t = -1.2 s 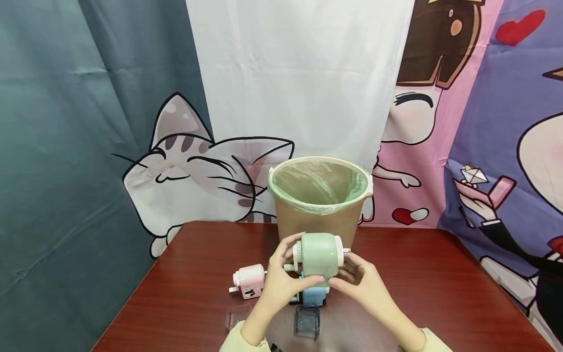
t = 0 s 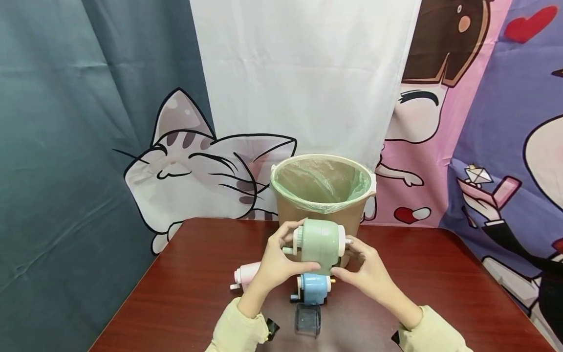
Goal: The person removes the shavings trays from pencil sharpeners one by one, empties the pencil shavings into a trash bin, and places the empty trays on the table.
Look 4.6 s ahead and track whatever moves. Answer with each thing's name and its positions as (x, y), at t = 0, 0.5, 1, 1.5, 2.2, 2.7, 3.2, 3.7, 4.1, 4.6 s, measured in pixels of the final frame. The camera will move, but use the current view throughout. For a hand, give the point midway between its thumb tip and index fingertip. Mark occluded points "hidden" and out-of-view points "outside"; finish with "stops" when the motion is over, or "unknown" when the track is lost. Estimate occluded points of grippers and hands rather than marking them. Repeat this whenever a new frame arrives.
green pencil sharpener: (319, 244) (319, 244) (314, 244) (310, 245) (307, 246) (302, 251) (314, 273) (346, 304) (346, 290) (359, 289)
clear green-tinted shavings tray: (343, 258) (343, 258) (341, 256) (340, 256) (345, 253) (356, 250) (378, 251) (386, 254) (387, 254) (405, 257)
left hand: (313, 244) (313, 244) (308, 245) (305, 244) (304, 243) (299, 248) (313, 266) (343, 298) (349, 290) (362, 289)
right hand: (331, 257) (332, 257) (335, 255) (340, 255) (354, 252) (366, 251) (386, 254) (393, 259) (394, 258) (413, 261)

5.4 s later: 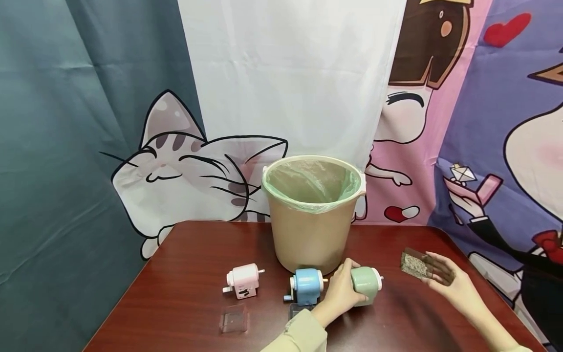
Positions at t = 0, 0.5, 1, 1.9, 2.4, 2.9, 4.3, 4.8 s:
clear green-tinted shavings tray: (416, 264) (415, 267) (416, 265) (409, 264) (384, 266) (359, 272) (358, 244) (361, 208)
left hand: (365, 286) (371, 284) (373, 287) (357, 273) (336, 267) (310, 268) (262, 165) (267, 173)
right hand: (426, 268) (426, 271) (429, 271) (417, 269) (394, 271) (368, 275) (368, 242) (372, 202)

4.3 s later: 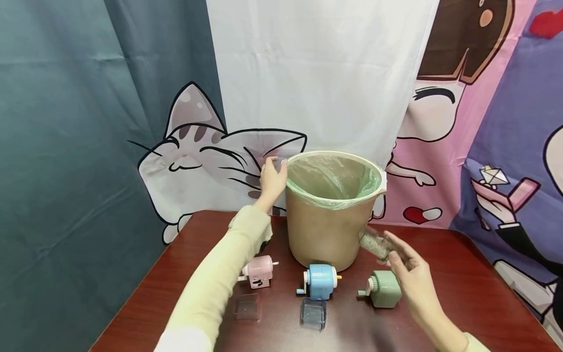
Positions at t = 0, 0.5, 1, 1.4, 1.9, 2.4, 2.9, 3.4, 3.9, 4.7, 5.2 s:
clear green-tinted shavings tray: (376, 243) (380, 208) (357, 160) (347, 157) (345, 154) hidden hidden hidden hidden (342, 170) (359, 175)
left hand: (279, 160) (285, 167) (285, 169) (285, 170) (285, 170) (285, 170) (285, 169) (285, 170) (285, 170) (278, 161) (292, 180)
right hand: (385, 242) (392, 202) (369, 155) (354, 154) (348, 156) (341, 162) (344, 168) (347, 165) (346, 166) (348, 170) (368, 176)

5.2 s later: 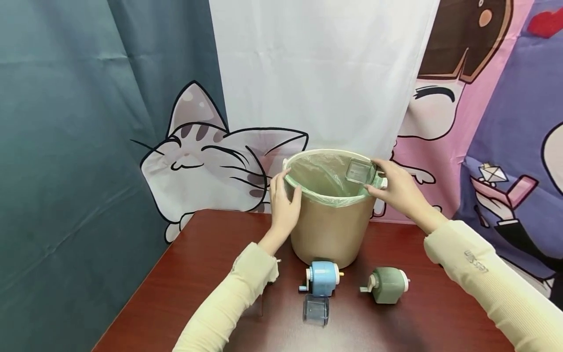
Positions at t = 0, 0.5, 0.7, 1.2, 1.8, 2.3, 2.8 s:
clear green-tinted shavings tray: (361, 172) (387, 198) (384, 210) (386, 250) (380, 301) (386, 317) (387, 318)
left hand: (295, 178) (288, 220) (276, 235) (258, 259) (250, 265) stops
right hand: (370, 174) (391, 196) (395, 214) (397, 255) (391, 303) (397, 317) (397, 321)

